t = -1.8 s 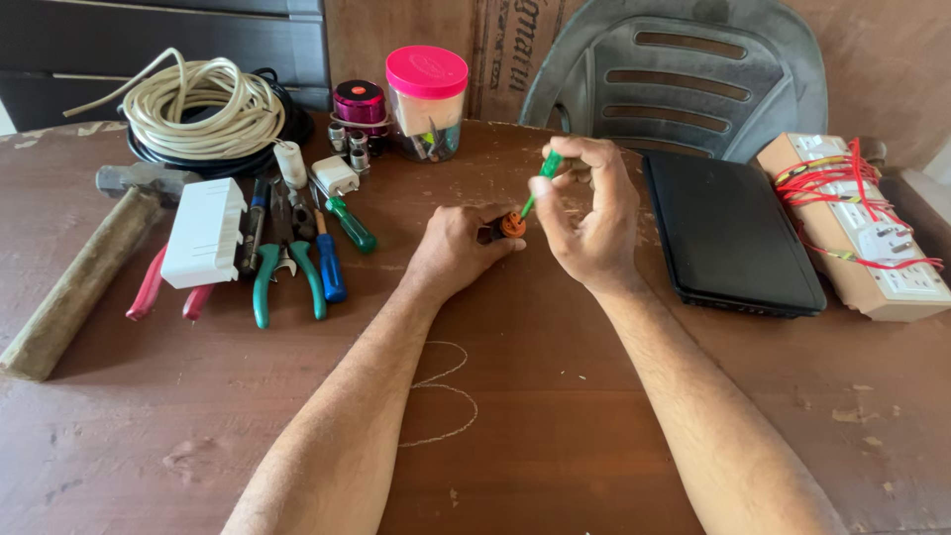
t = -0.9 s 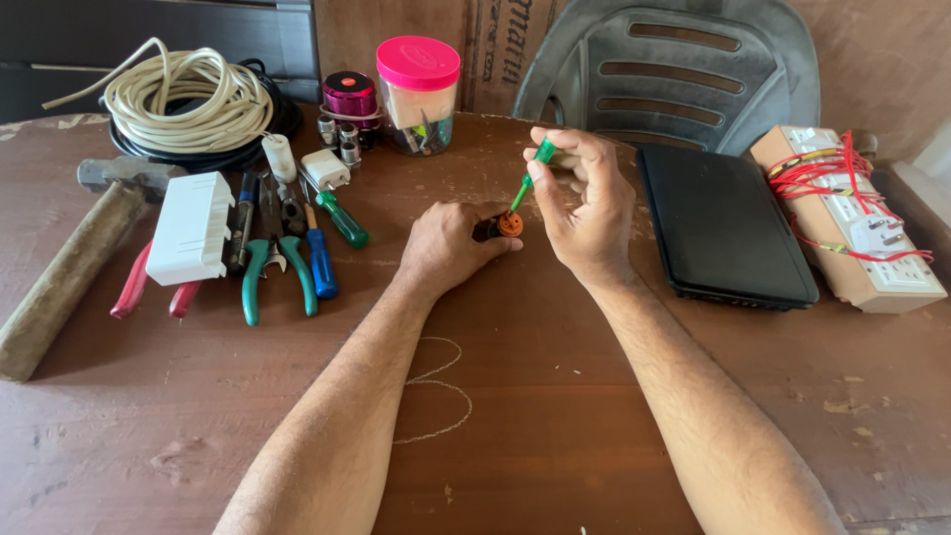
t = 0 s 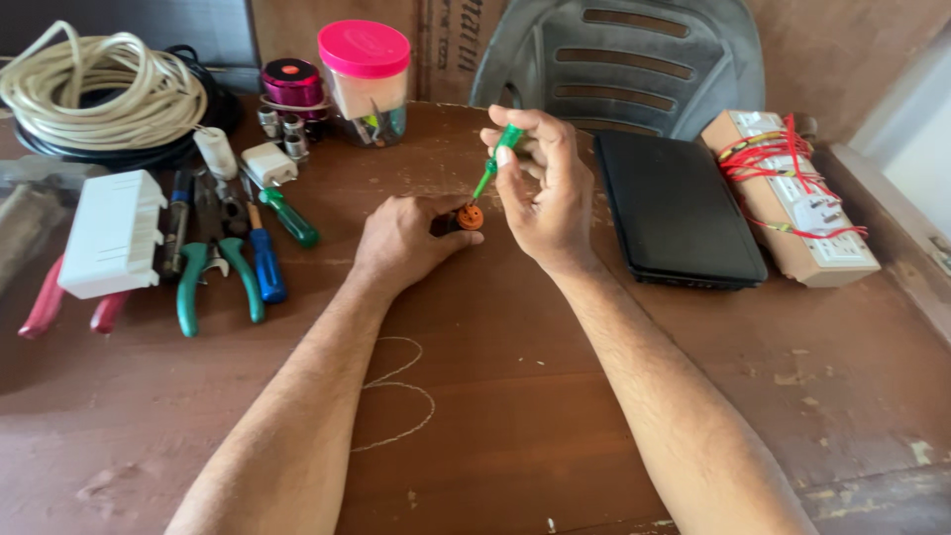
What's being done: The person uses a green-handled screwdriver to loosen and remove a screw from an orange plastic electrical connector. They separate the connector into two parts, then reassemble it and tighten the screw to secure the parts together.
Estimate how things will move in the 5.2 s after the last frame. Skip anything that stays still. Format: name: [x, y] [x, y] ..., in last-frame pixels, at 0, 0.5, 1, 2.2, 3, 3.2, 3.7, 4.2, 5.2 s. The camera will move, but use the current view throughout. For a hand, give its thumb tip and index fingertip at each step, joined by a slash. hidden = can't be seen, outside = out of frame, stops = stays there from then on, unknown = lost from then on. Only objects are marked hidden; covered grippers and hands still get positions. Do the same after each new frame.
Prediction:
slim green tester screwdriver: [493, 163] [493, 167] [500, 169] [489, 165] [490, 157] [487, 159] [481, 158] [485, 156] [515, 143]
left hand: [477, 241]/[464, 201] [481, 245]/[472, 206] [482, 248]/[476, 204] [483, 243]/[470, 202] [478, 238]/[471, 197] [474, 240]/[469, 198] [473, 237]/[469, 199] [473, 239]/[469, 198] [469, 223]/[445, 197]
right hand: [502, 152]/[512, 119] [500, 155]/[504, 125] [493, 151]/[517, 127] [488, 143]/[496, 118] [494, 136]/[506, 111] [486, 137]/[503, 113] [488, 140]/[489, 115] [486, 143]/[498, 112] [512, 137]/[547, 104]

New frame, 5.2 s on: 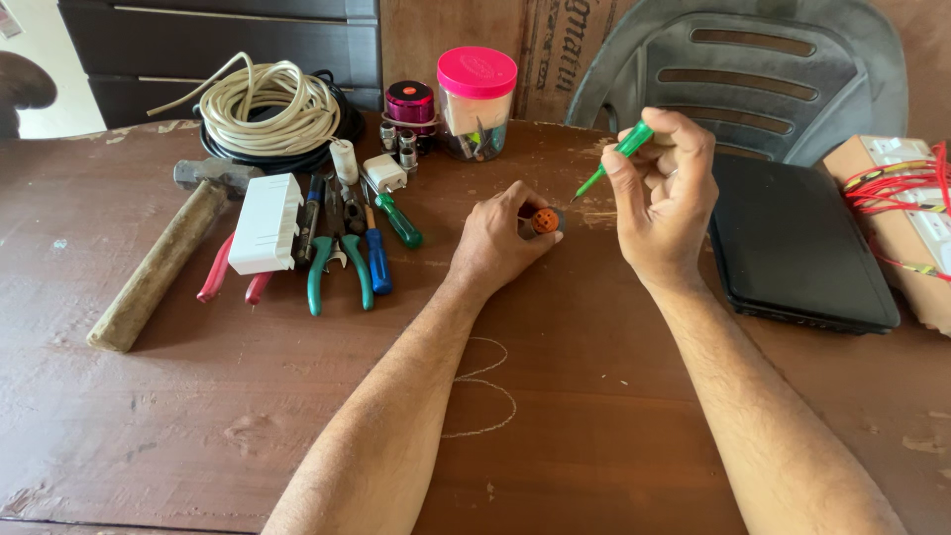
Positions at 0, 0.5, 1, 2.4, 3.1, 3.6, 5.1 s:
slim green tester screwdriver: [612, 160] [596, 169] [594, 165] [571, 179] [569, 172] [574, 178] [578, 173]
orange connector insert: [545, 220] [540, 214] [533, 197] [534, 202] stops
dark gray connector housing: [529, 224] [525, 218] [515, 199] [515, 205] stops
left hand: [558, 236]/[536, 211] [552, 227]/[530, 197] [560, 217]/[531, 175] [560, 227]/[531, 185] stops
right hand: [609, 154]/[648, 123] [596, 166]/[628, 129] [600, 169]/[639, 136] [564, 185]/[588, 158] [571, 173]/[591, 150] [559, 178]/[601, 155] [587, 168]/[594, 136]

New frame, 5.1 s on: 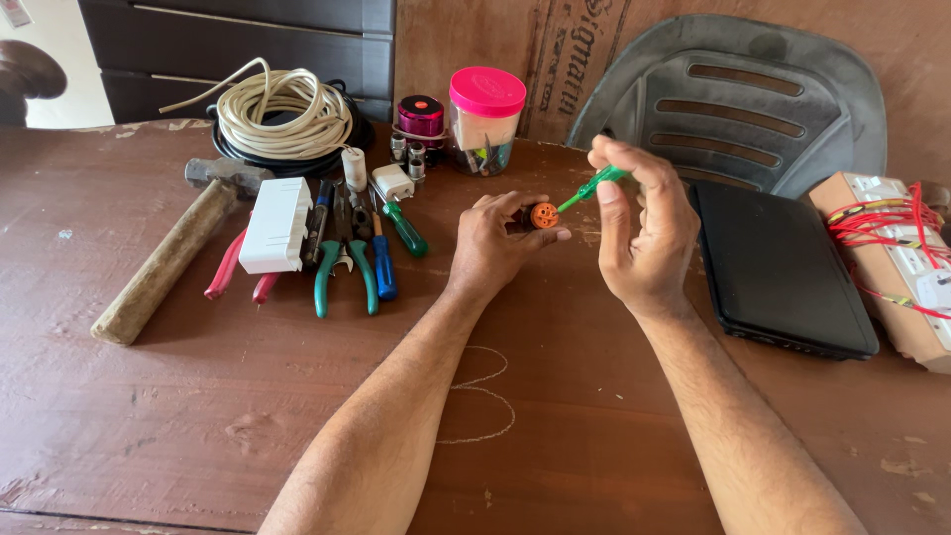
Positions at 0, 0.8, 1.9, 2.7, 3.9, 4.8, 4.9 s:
slim green tester screwdriver: [590, 187] [592, 185] [633, 180] [585, 219] hidden hidden hidden
dark gray connector housing: [526, 217] [526, 217] [521, 204] [563, 205] [559, 213] stops
left hand: [568, 238]/[543, 198] [567, 237]/[542, 199] [552, 219]/[537, 190] [541, 208]/[549, 188] [532, 189]/[540, 216] [527, 186]/[535, 230] [521, 183]/[537, 217]
right hand: [599, 183]/[607, 154] [612, 185]/[633, 157] [636, 178]/[667, 132] [541, 227]/[566, 184] [554, 227]/[559, 188] [567, 230]/[555, 198] [549, 229]/[551, 189]

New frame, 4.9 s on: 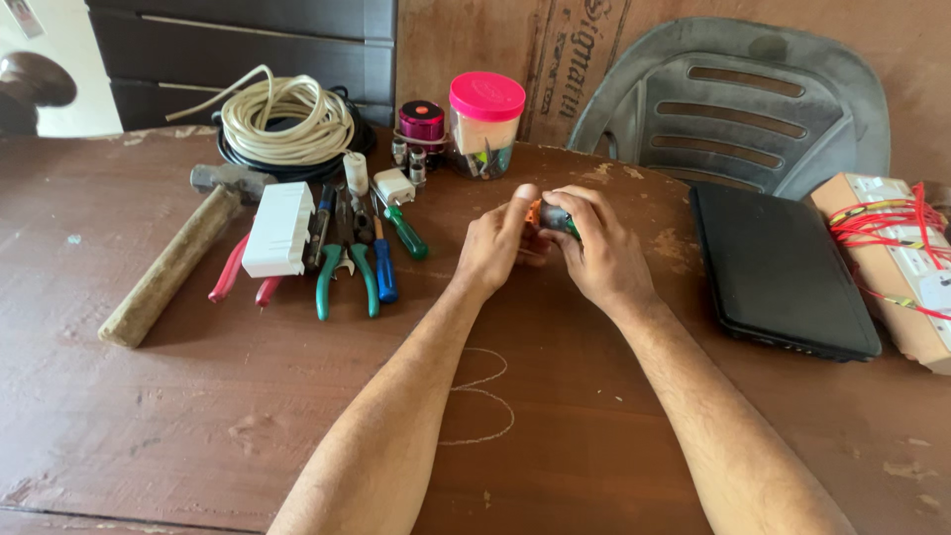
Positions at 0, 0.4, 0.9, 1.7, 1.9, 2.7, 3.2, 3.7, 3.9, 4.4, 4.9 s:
orange connector insert: [532, 214] [509, 193] [527, 199] [551, 204] [544, 208] [538, 214] [543, 209] [551, 209] [559, 215] [573, 207] [580, 221]
dark gray connector housing: [556, 218] [496, 203] [515, 213] [524, 208] [522, 207] [521, 215] [527, 210] [536, 212] [537, 207] [550, 210] [558, 222]
left hand: [522, 188]/[539, 221] [539, 203]/[509, 190] [541, 219]/[514, 197] [543, 202]/[535, 198] [527, 198]/[525, 199] [505, 190]/[513, 225] [514, 186]/[517, 195] [530, 192]/[511, 184] [546, 199]/[533, 205] [571, 223]/[552, 195] [579, 245]/[564, 207]
right hand: [550, 234]/[552, 194] [558, 230]/[557, 183] [557, 237]/[556, 214] [555, 214]/[553, 206] [550, 212]/[546, 207] [541, 213]/[542, 211] [564, 192]/[556, 193] [570, 196]/[564, 202] [566, 204]/[560, 206] [600, 196]/[584, 214] [587, 214]/[578, 212]

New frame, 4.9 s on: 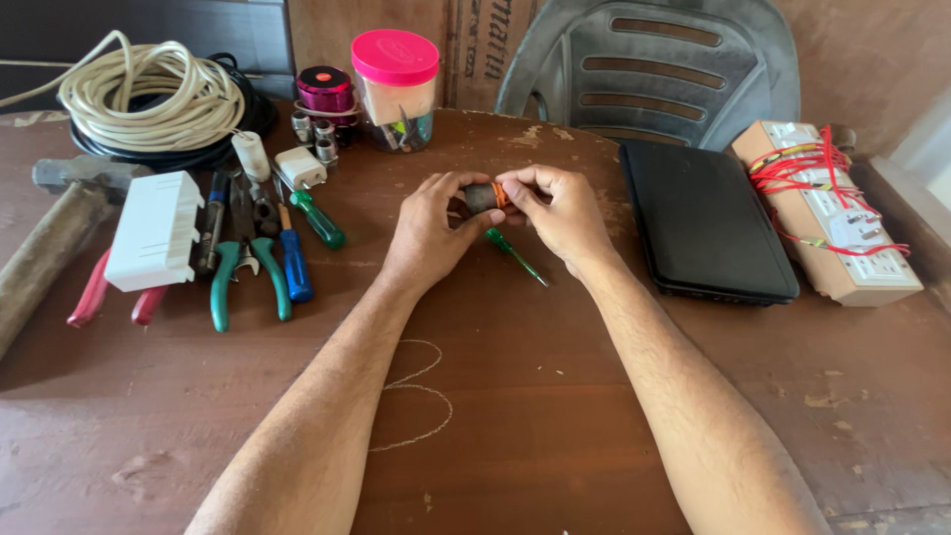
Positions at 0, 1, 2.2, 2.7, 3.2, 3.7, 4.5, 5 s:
orange connector insert: [502, 193] [509, 194] [502, 192] [501, 185] [505, 185] [505, 186] [523, 176] [533, 173]
dark gray connector housing: [480, 196] [485, 196] [483, 194] [476, 183] [480, 183] [475, 183] [458, 177] [455, 185]
left hand: [503, 219]/[484, 179] [493, 218]/[483, 176] [496, 216]/[479, 177] [484, 195]/[475, 166] [486, 198]/[475, 163] [480, 198]/[473, 165] [459, 193]/[456, 159] [470, 206]/[451, 154]
right hand: [508, 185]/[500, 183] [529, 173]/[517, 186] [506, 183]/[508, 195] [494, 204]/[492, 163] [496, 201]/[504, 159] [502, 204]/[497, 181] [514, 184]/[520, 163] [525, 192]/[536, 153]

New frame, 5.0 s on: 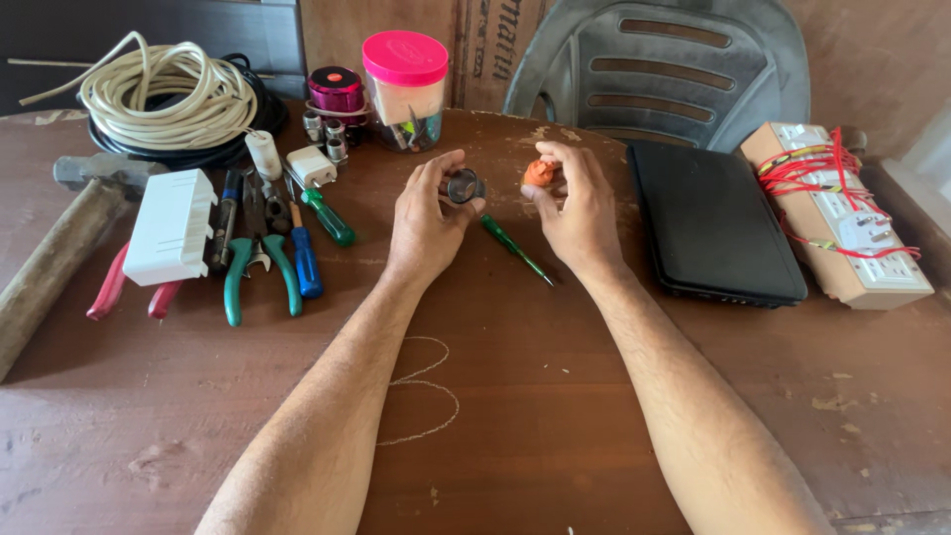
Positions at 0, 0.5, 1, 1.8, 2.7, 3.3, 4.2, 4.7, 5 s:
slim green tester screwdriver: [516, 248] [516, 248] [516, 248] [516, 248] [500, 242] [588, 141] [517, 190] [495, 190] [499, 179]
orange connector insert: [539, 174] [526, 186] [528, 192] [531, 201] [532, 208] stops
left hand: [477, 206]/[458, 155] [483, 215]/[479, 168] [475, 212]/[482, 162] [485, 211]/[467, 163] [471, 205]/[460, 165] [465, 183]/[464, 156] [437, 178]/[468, 198] stops
right hand: [531, 193]/[542, 154] [516, 198]/[513, 168] [504, 223]/[492, 190] [514, 220]/[524, 169] [493, 252]/[509, 240] [579, 132]/[578, 134] [508, 192]/[520, 185] [485, 197]/[495, 185] [495, 186]/[502, 171]

